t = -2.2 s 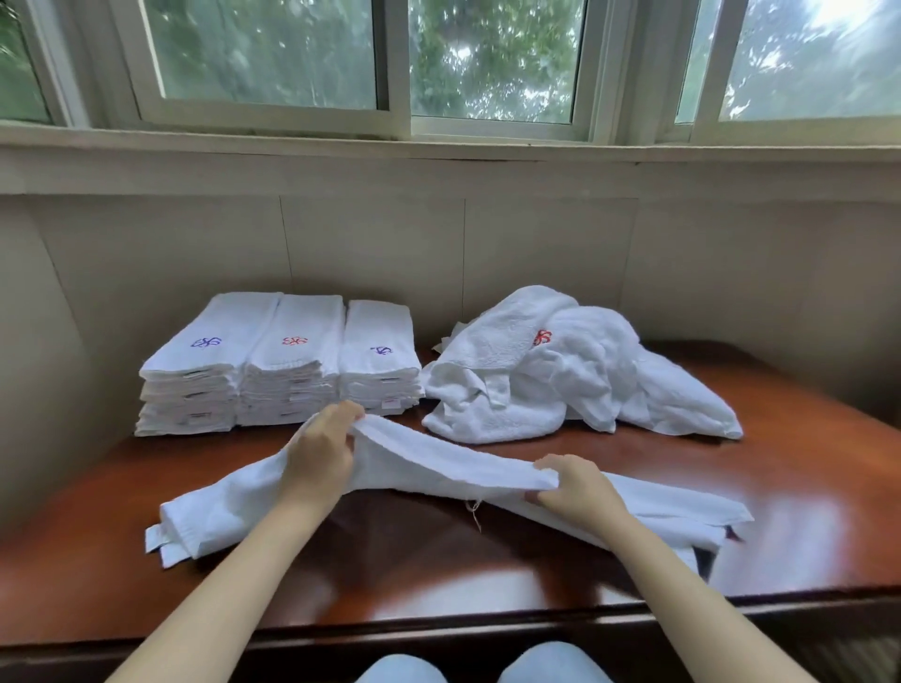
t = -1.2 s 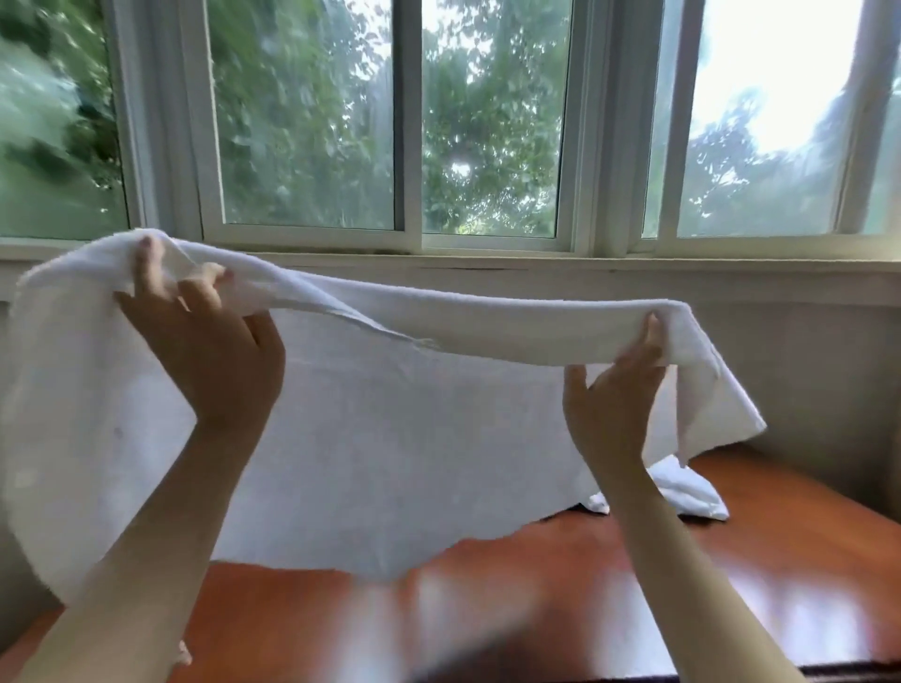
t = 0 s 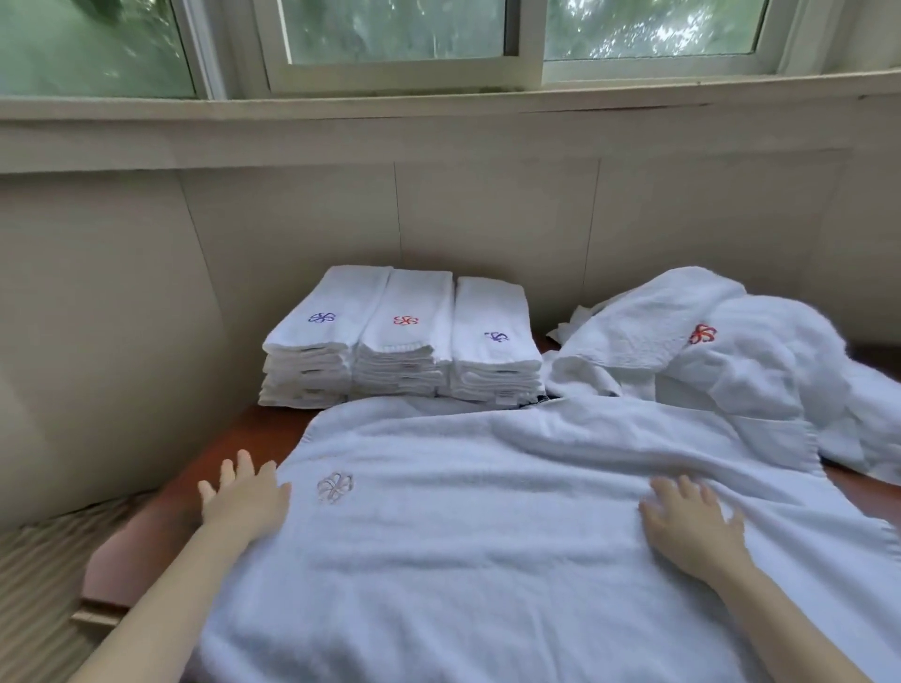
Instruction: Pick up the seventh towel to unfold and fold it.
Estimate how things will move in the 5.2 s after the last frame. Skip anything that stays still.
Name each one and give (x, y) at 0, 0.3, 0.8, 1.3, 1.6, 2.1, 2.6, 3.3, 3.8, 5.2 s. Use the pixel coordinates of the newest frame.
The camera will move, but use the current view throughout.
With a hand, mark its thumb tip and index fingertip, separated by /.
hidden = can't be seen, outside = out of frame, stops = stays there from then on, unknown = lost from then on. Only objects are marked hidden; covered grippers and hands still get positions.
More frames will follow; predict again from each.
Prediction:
white towel with red flower emblem: (521, 549) (518, 515) (519, 521) (525, 547) (531, 569) (544, 582) (522, 574) (540, 553) (535, 557) (562, 571)
left hand: (282, 478)/(270, 456) (385, 409)/(403, 396) (390, 451)/(387, 445) (305, 445)/(325, 437) (228, 514)/(267, 508) (292, 521)/(315, 508) (641, 528)/(655, 494) (706, 514)/(723, 507) (667, 519)/(644, 478) (346, 478)/(329, 451)
right hand: (647, 499)/(652, 482) (628, 414)/(614, 389) (628, 405)/(627, 407) (657, 472)/(661, 461) (672, 526)/(669, 513) (742, 558)/(730, 502) (835, 541)/(838, 520) (860, 477)/(815, 471) (891, 541)/(899, 507) (563, 495)/(565, 466)

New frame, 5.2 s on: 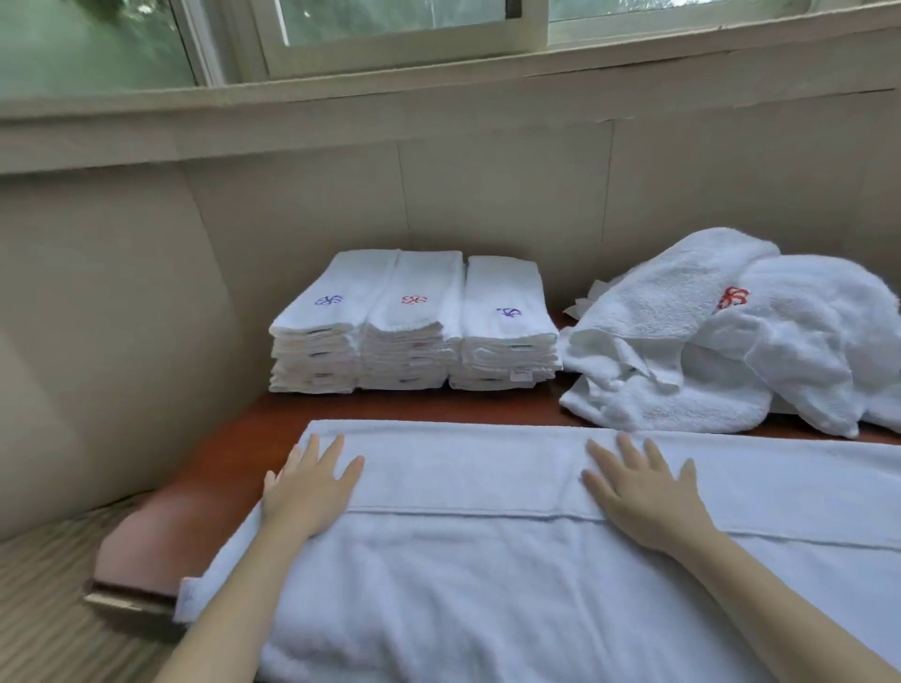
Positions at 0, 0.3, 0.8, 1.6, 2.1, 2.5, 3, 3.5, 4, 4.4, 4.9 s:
white towel with red flower emblem: (584, 549) (582, 532) (598, 544) (542, 454) (560, 464) (561, 532) (611, 539) (610, 536) (623, 532) (623, 539) (586, 531)
left hand: (356, 458)/(339, 433) (349, 430)/(351, 421) (256, 604)/(295, 574) (311, 400)/(307, 423) (391, 411)/(391, 400) (409, 450)/(417, 434) (554, 460)/(553, 448) (542, 454)/(541, 458) (579, 457)/(582, 463) (582, 461)/(578, 448) (568, 471)/(559, 445)
right hand: (583, 469)/(585, 440) (590, 451)/(593, 440) outside/(433, 590) (604, 396)/(606, 397) (617, 427)/(633, 432) (744, 519)/(729, 513) outside outside outside outside (621, 498)/(631, 486)

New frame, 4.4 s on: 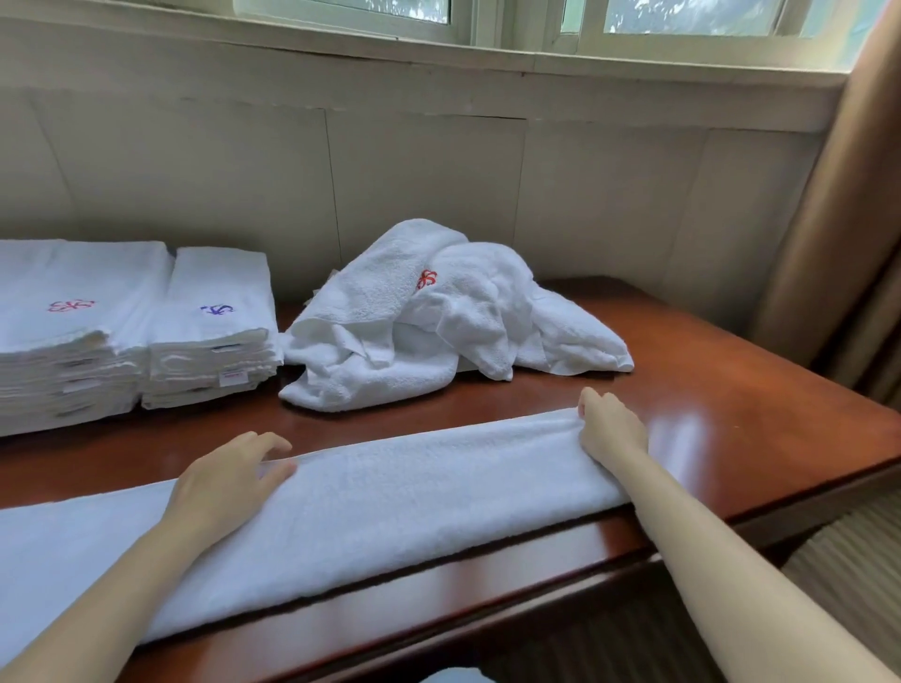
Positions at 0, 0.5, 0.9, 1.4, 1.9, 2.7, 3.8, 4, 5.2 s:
white towel with red flower emblem: (338, 518) (298, 524) (362, 508) (336, 513) (343, 514) (367, 519) (461, 486) (467, 481) (473, 479)
left hand: (292, 455)/(291, 442) (274, 469)/(269, 445) (26, 507)/(26, 521) (123, 502)/(140, 460) outside (127, 482)/(152, 422) (372, 454)/(351, 411) (374, 458)/(344, 413) (353, 491)/(322, 450)
right hand: (600, 416)/(587, 411) (325, 481)/(344, 465) (295, 484)/(287, 474) (171, 528)/(192, 480) (159, 538)/(170, 495) (190, 477)/(196, 493) (538, 406)/(533, 408) (561, 407)/(561, 410) (595, 410)/(619, 431)

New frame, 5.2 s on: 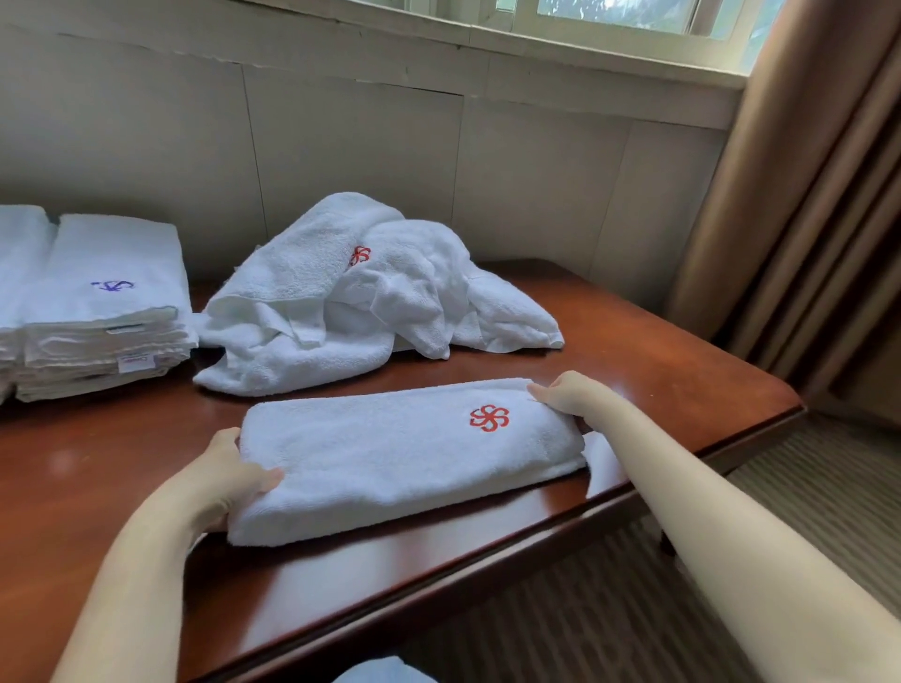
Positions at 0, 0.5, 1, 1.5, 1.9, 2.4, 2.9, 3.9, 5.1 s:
white towel with red flower emblem: (408, 458) (405, 458) (405, 455) (389, 441) (351, 503) (248, 463) (73, 207) (102, 263) (77, 244)
left hand: (279, 477)/(244, 437) (271, 479)/(220, 427) (340, 433)/(311, 401) (257, 442)/(188, 416) (184, 449)/(78, 446) (102, 422)/(100, 369) (14, 194)/(13, 225) (103, 298)/(75, 273) (62, 326)/(90, 300)
right hand: (526, 384)/(548, 403) (535, 400)/(555, 404) (461, 405)/(454, 397) (418, 403)/(414, 375) (336, 432)/(359, 420) (268, 404)/(214, 378) (100, 180)/(102, 161) (85, 247)/(95, 248) (191, 300)/(180, 296)

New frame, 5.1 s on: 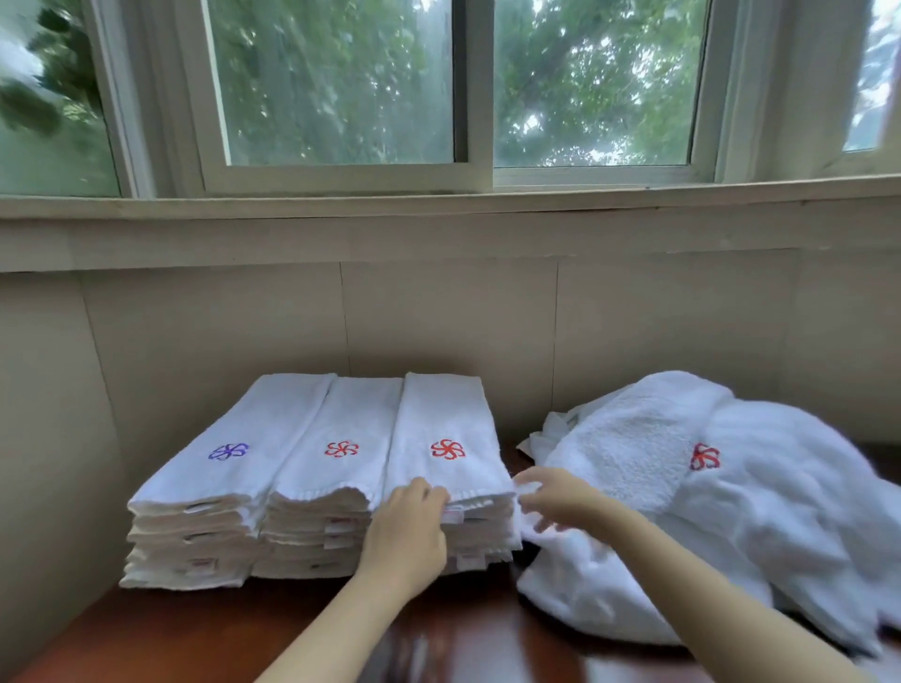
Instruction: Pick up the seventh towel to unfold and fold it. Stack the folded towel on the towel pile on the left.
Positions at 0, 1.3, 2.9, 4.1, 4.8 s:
white towel with purple flower emblem: (633, 451) (678, 546) outside outside outside
left hand: (431, 520)/(448, 490) (750, 593)/(774, 650) (324, 441)/(332, 430) (206, 679)/(228, 558) outside
right hand: (524, 497)/(509, 486) (657, 620)/(652, 530) outside outside outside/(706, 649)

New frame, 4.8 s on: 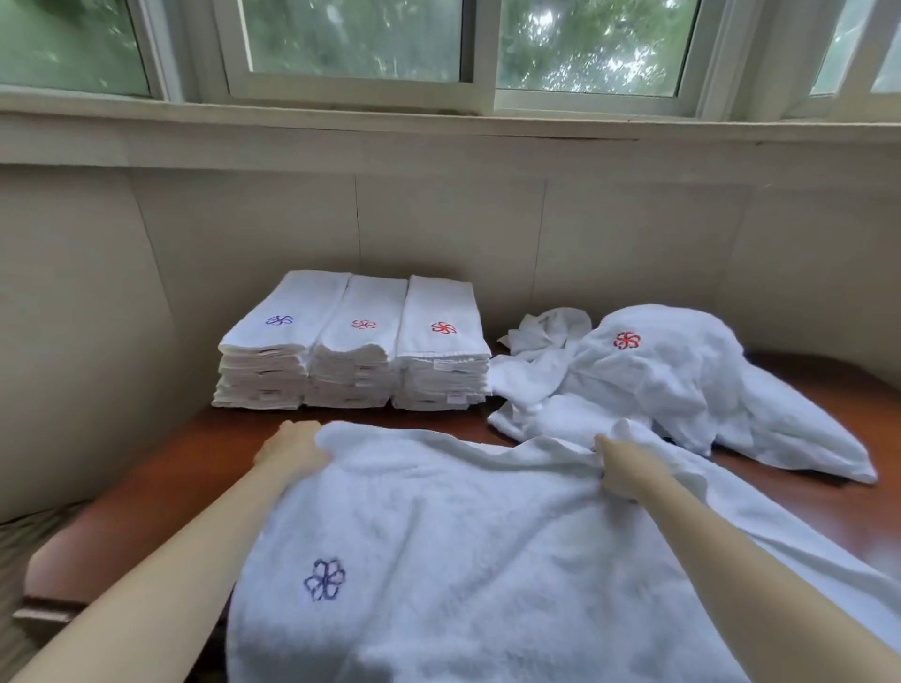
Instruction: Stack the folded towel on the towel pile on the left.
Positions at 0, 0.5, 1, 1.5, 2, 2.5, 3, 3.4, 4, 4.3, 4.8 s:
white towel with purple flower emblem: (514, 556) (518, 461) (519, 493) (490, 555) (489, 532) (489, 557) (509, 565) (518, 563) (500, 556) (516, 555) (537, 543)
left hand: (326, 451)/(319, 447) (283, 411)/(309, 415) (277, 517)/(294, 519) (232, 391)/(238, 391) (237, 473)/(247, 466) (211, 491)/(232, 483) (234, 500)/(261, 478) (288, 474)/(289, 437) (411, 461)/(400, 444) (630, 477)/(610, 453) (632, 485)/(609, 454)
right hand: (612, 467)/(599, 446) (679, 419)/(685, 404) (682, 551)/(686, 544) (692, 463)/(698, 465) (662, 501)/(671, 466) (712, 491)/(717, 482) (552, 503)/(551, 512) (526, 484)/(520, 485) (710, 531)/(713, 515) (754, 544)/(756, 524) (797, 479)/(770, 473)

